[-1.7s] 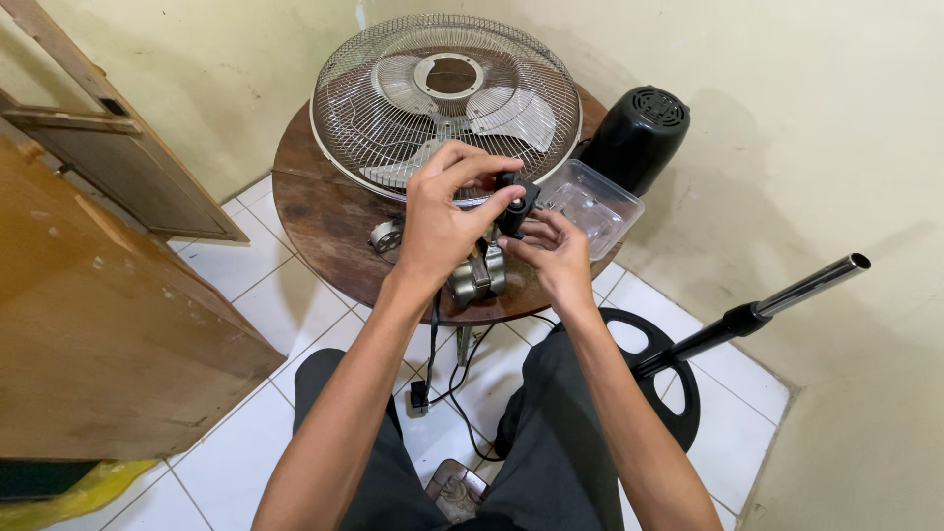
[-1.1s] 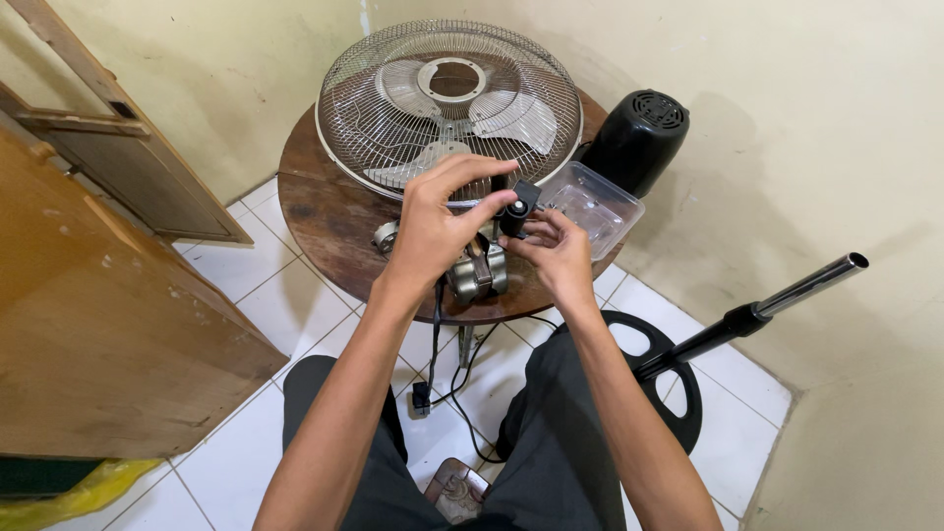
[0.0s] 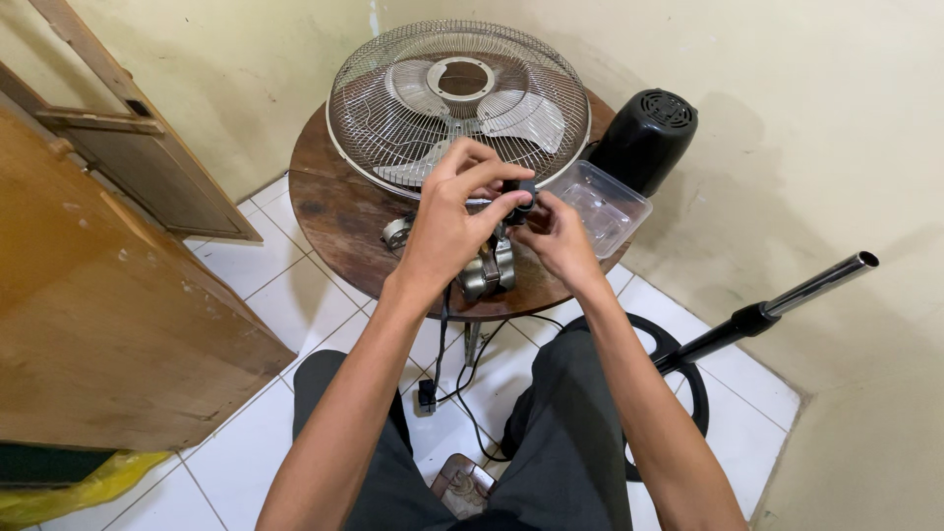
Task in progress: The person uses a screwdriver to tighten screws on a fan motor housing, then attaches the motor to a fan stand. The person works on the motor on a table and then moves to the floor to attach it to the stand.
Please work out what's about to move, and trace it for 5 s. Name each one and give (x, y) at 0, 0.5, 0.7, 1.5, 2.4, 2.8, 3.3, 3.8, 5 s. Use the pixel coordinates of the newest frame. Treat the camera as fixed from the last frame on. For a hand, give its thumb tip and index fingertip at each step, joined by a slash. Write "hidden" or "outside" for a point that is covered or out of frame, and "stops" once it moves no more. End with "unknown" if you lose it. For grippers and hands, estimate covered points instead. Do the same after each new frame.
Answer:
black-handled screwdriver: (510, 193) (514, 201) (514, 202) (517, 191) (534, 185) (531, 191) (515, 191) stops
left hand: (523, 199)/(529, 171) (515, 202)/(536, 168) (517, 197)/(535, 166) (517, 188)/(537, 158) (507, 224)/(498, 194) (509, 228)/(499, 198) (509, 221)/(491, 201) (486, 274)/(485, 208) (488, 276)/(502, 212)
right hand: (512, 233)/(515, 208) (510, 231)/(502, 218) (510, 228)/(497, 228) (527, 212)/(509, 189) (517, 201)/(544, 137) (524, 192)/(555, 129) (523, 186)/(515, 141) (514, 183)/(509, 150) (502, 186)/(510, 155)

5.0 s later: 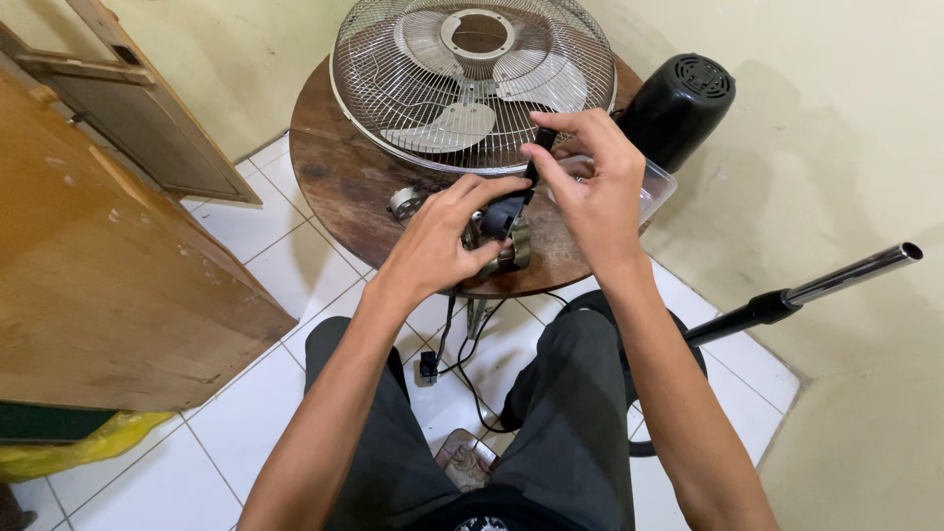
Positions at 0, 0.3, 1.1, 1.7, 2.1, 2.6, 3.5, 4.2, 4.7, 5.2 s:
black-handled screwdriver: (537, 162) (538, 159) (542, 155) (541, 155) (541, 163) (541, 164) (537, 156) (538, 142) (531, 149) (526, 155)
left hand: (502, 249)/(522, 180) (503, 255)/(520, 190) (486, 239)/(523, 168) (487, 239)/(524, 172) (483, 238)/(522, 172) (484, 233)/(521, 168) (481, 234)/(513, 168) (489, 227)/(522, 162) (473, 225)/(516, 167) (458, 233)/(504, 176)
right hand: (524, 151)/(536, 115) (527, 148)/(540, 114) (532, 142)/(544, 109) (551, 139)/(544, 103) (539, 141)/(553, 119) (538, 140)/(565, 130) (553, 143)/(544, 105) (554, 143)/(541, 95) (533, 135)/(541, 99) (528, 144)/(538, 120)

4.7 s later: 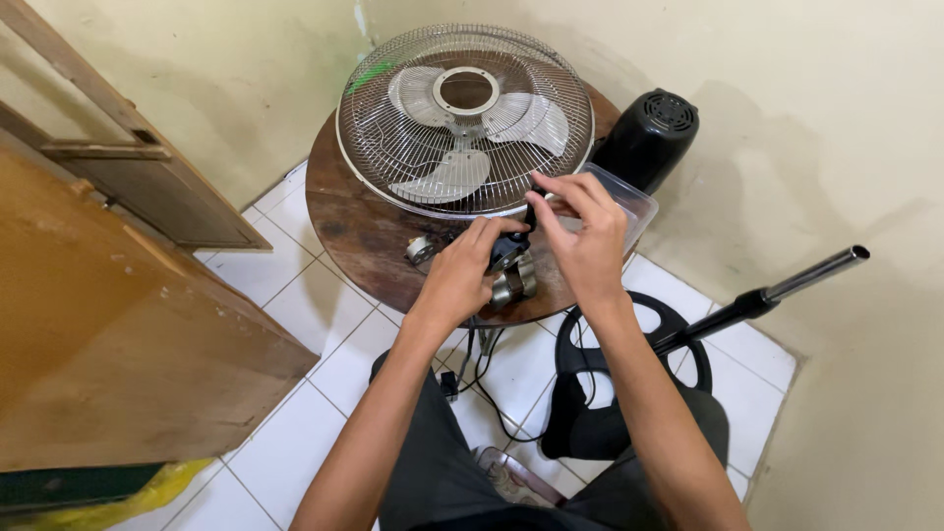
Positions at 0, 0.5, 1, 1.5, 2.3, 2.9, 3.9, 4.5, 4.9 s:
left hand: (489, 275)/(521, 225) (477, 283)/(511, 232) (474, 281)/(508, 230) (480, 276)/(512, 226) (513, 276)/(510, 232) (511, 252)/(510, 228) (513, 254)/(509, 232) (513, 256)/(507, 235) (510, 255)/(497, 236)
right hand: (533, 200)/(536, 170) (530, 208)/(535, 188) (528, 206)/(537, 189) (538, 217)/(534, 185) (520, 214)/(522, 184) (541, 211)/(532, 190) (539, 179)/(522, 191) (542, 178)/(548, 212) (530, 178)/(527, 209)

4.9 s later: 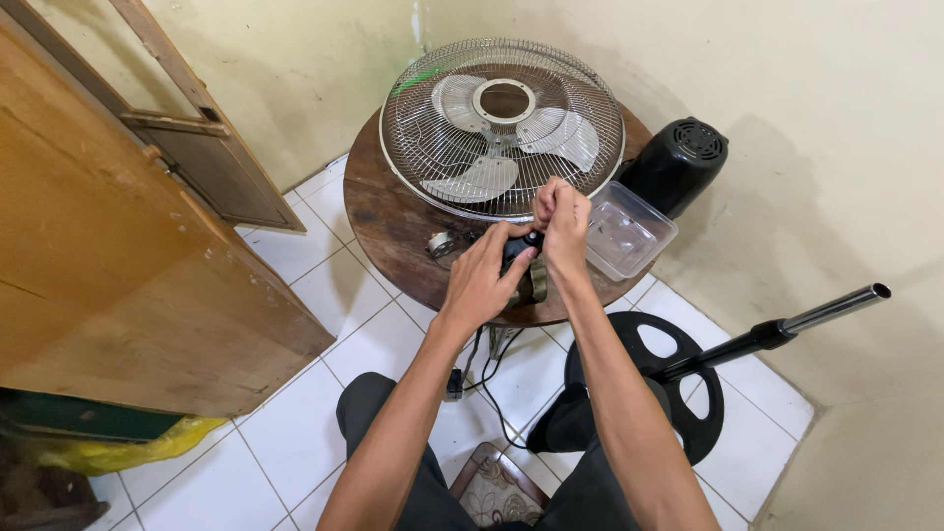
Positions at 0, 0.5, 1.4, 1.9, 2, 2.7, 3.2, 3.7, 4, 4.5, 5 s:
left hand: (530, 252)/(520, 233) (531, 249)/(520, 234) (531, 247)/(519, 233) (530, 249)/(518, 234) (530, 248)/(519, 234) (531, 241)/(521, 222) (552, 226)/(552, 184) (563, 228)/(567, 204) (564, 232)/(579, 204) (568, 207)/(572, 207) (578, 207)/(544, 227)
right hand: (559, 183)/(552, 212) (550, 200)/(543, 201) (559, 230)/(549, 203) (554, 226)/(550, 206) (554, 225)/(551, 204) (546, 227)/(537, 208) (548, 237)/(541, 220) (535, 296)/(529, 243) (530, 301)/(531, 244) (519, 312)/(537, 241) (516, 316)/(533, 240)

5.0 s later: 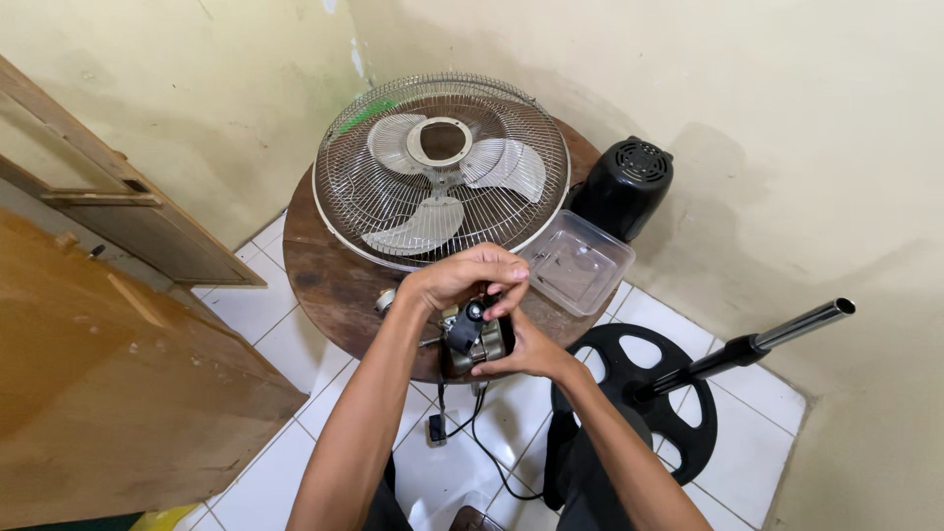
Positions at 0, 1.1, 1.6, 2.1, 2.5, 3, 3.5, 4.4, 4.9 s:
black-handled screwdriver: (488, 298) (477, 282) (486, 287) (490, 298) (495, 305) (494, 310) (497, 307) (494, 306) (495, 294)
metal fan motor with black bracket: (474, 338) (474, 339) (475, 338) (474, 335) (475, 332) (475, 332) (476, 337) (474, 338) (474, 365)
left hand: (518, 269)/(485, 291) (487, 268)/(493, 268) (502, 275)/(500, 274) (503, 293)/(519, 264) (512, 313)/(517, 285) (504, 300)/(519, 271) (522, 306)/(504, 290) (497, 302)/(492, 281) (513, 305)/(496, 283)
right hand: (476, 375)/(487, 287) (481, 375)/(484, 287) (462, 346)/(470, 305) (464, 340)/(473, 291) (472, 336)/(479, 286) (467, 336)/(471, 291) (460, 336)/(472, 287) (492, 320)/(484, 284) (496, 312)/(500, 269)

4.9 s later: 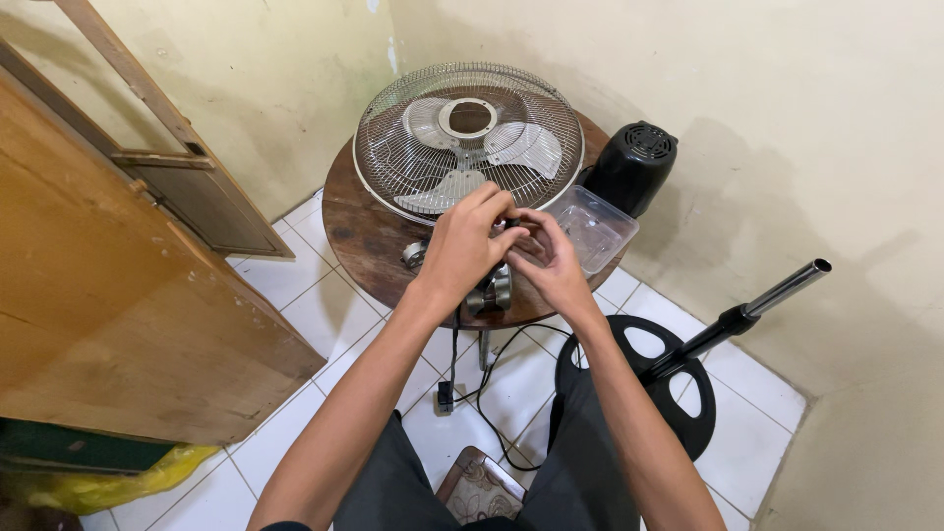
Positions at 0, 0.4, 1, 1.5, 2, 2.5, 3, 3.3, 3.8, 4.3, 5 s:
left hand: (525, 235)/(511, 214) (508, 283)/(484, 228) (484, 286)/(491, 241) (475, 276)/(490, 234) (479, 284)/(483, 225) (478, 283)/(479, 219) (480, 283)/(476, 219) (477, 281)/(475, 219) (471, 282)/(472, 219) (469, 283)/(473, 221) (472, 279)/(475, 226)
right hand: (510, 253)/(516, 216) (502, 236)/(515, 209) (514, 225)/(520, 207) (515, 228)/(515, 199) (512, 223)/(513, 193) (520, 226)/(517, 204) (513, 223)/(519, 201) (510, 223)/(521, 210) (509, 224)/(505, 200) (507, 223)/(510, 201) (500, 221)/(500, 207)

